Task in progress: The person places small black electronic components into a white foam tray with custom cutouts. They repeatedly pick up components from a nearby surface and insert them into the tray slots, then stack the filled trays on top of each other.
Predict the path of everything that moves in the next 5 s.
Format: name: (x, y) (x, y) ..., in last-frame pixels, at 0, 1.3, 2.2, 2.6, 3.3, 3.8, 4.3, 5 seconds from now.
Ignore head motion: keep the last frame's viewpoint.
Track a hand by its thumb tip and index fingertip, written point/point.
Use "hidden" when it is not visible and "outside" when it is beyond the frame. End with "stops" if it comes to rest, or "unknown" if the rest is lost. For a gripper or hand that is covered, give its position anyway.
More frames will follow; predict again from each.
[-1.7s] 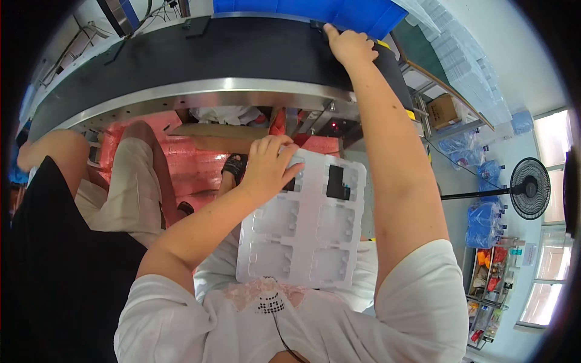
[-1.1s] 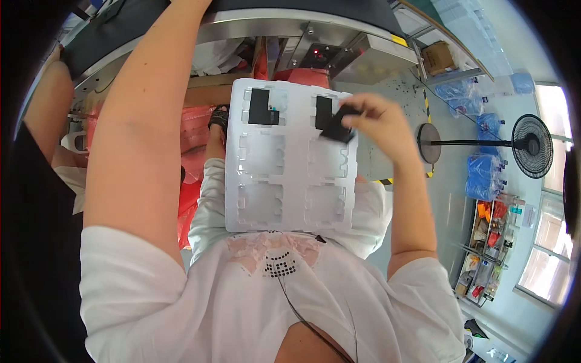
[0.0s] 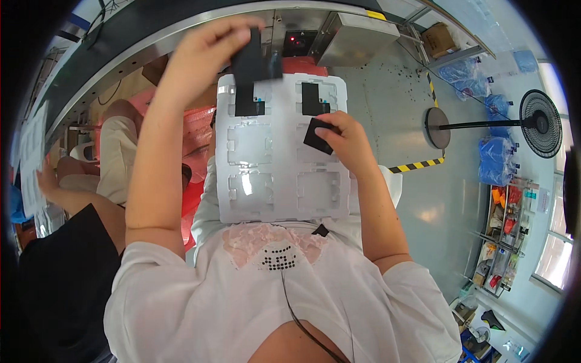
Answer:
white six-slot tray: (35, 159) (35, 159) (35, 159) (35, 159) (278, 162) (283, 149) (284, 151) (285, 146)
black L-shaped component: (254, 62) (249, 145) (249, 145) (249, 145) hidden hidden hidden hidden
black L-shaped component: hidden outside (312, 185) (316, 190) hidden hidden hidden hidden
left hand: (249, 32)/(260, 28) outside (253, 175)/(249, 162) (209, 114)/(202, 102) (212, 125)/(208, 123) (224, 130)/(211, 131) (219, 115)/(203, 117) outside
right hand: (319, 132)/(317, 118) outside (317, 192)/(319, 176) (319, 207)/(325, 193) (364, 167)/(361, 162) (345, 141)/(345, 151) (361, 111)/(361, 115) outside

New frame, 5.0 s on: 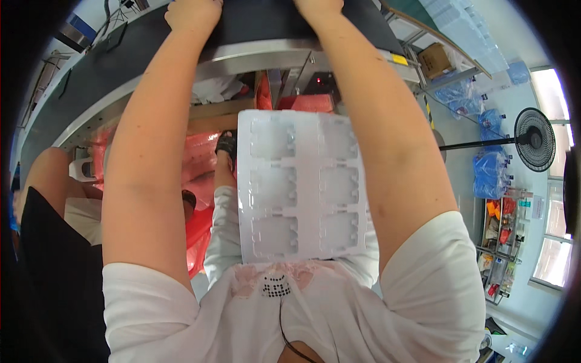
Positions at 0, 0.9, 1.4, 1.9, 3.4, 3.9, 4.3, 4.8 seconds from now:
black L-shaped component: hidden hidden hidden (324, 25) (333, 183) stops
black L-shaped component: hidden hidden hidden hidden hidden outside (352, 48) (334, 223)
left hand: outside (273, 135)/(267, 116) outside (190, 14)/(178, 10) (253, 167)/(228, 141) (143, 15)/(113, 26) (174, 16)/(163, 15) (265, 220)/(267, 204)
right hand: outside (328, 164)/(331, 151) outside (314, 8)/outside (360, 131)/(376, 110) outside (344, 49)/(345, 34) (338, 217)/(339, 205)

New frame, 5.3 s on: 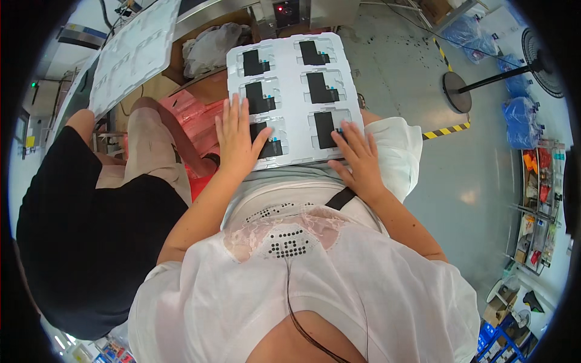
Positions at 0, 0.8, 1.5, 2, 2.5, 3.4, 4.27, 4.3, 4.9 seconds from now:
white six-slot tray: (134, 54) (219, 38) (288, 98) (284, 94) (300, 95) (294, 94) (296, 100) stops
black L-shaped component: hidden hidden hidden hidden hidden outside (312, 1) (323, 6) (309, 53)
black L-shaped component: hidden hidden hidden hidden hidden outside outside outside (255, 42)
left hand: (269, 130)/(248, 103) (169, 81)/(181, 73) (229, 101)/(228, 111) (219, 99)/(218, 104) (349, 106)/(326, 55) (339, 68)/(318, 37) outside outside (254, 30)/(258, 29)
right hand: (334, 159)/(337, 134) (368, 126)/(374, 115) (353, 128)/(354, 127) (350, 136)/(347, 134) (361, 147)/(358, 130) outside outside (338, 7)/(337, 3) (325, 39)/(314, 30)

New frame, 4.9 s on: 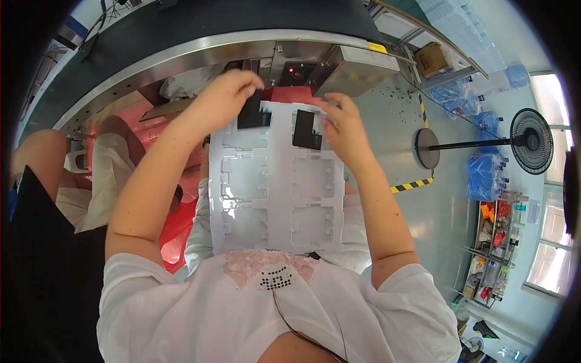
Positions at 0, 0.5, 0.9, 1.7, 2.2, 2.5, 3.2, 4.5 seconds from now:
black L-shaped component: (252, 112) (248, 123) (244, 130) stops
black L-shaped component: outside outside outside (311, 179) stops
black L-shaped component: hidden hidden hidden outside (325, 78) (307, 156) (309, 220) (310, 225)
black L-shaped component: hidden hidden hidden outside (231, 51) (233, 98) (242, 173) (242, 178)
left hand: (252, 88)/(256, 85) (276, 137)/(279, 111) (312, 158)/(303, 123) outside (282, 0)/outside outside (235, 163)/(223, 149) (223, 177)/(192, 148)
right hand: (326, 116)/(319, 102) outside outside outside outside (326, 157)/(319, 142) (314, 250)/(310, 232) outside

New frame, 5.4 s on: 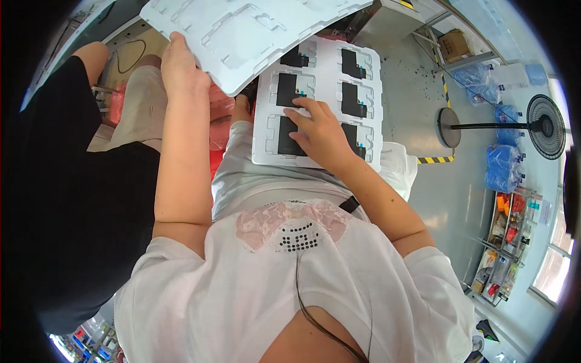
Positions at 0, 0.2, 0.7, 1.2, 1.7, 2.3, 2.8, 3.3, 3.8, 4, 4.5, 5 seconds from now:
white six-slot tray: (250, 27) (266, 40) (315, 100) (323, 101) stops
black L-shaped component: hidden hidden hidden hidden hidden outside outside (357, 54) (352, 64) stops
black L-shaped component: hidden hidden hidden hidden hidden outside outside (301, 32) (302, 58) (302, 57) (299, 56) (294, 53)
left hand: (174, 33)/(188, 27) (175, 42)/(188, 36) (252, 86)/(248, 86) (252, 83)/(245, 89) (252, 88)/(244, 93) (257, 132)/(245, 136) outside (303, 12)/(302, 12) (309, 63)/(291, 43) (307, 65)/(296, 44) (282, 75)/(285, 69) outside
right hand: (297, 131)/(290, 112) (306, 166)/(298, 151) (402, 141)/(400, 136) (378, 139)/(369, 138) (371, 148)/(368, 151) outside outside (361, 48)/(359, 41) (346, 89)/(348, 79) (362, 71)/(361, 66) (371, 39)/(369, 36) outside

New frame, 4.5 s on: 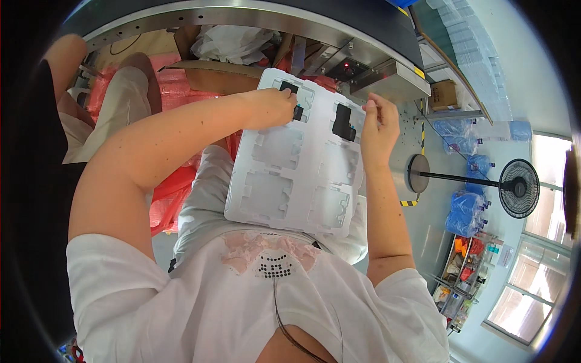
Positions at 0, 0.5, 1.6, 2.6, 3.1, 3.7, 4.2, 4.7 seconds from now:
white six-slot tray: hidden hidden (123, 20) (123, 20) (123, 20) (123, 20) (123, 20) (294, 58)
black L-shaped component: hidden outside (333, 161) stops
black L-shaped component: hidden hidden hidden outside (366, 137) (323, 205) stops
left hand: (268, 116)/(273, 110) outside (277, 126)/(281, 113) (316, 30)/(305, 16) outside (266, 174)/(264, 162) (273, 146)/(256, 123) (246, 33)/(253, 32)
right hand: (371, 103)/(370, 99) outside (331, 180)/(330, 168) outside (383, 134)/(382, 120) (315, 232)/(320, 219) (340, 224)/(344, 215) (344, 221)/(347, 214)

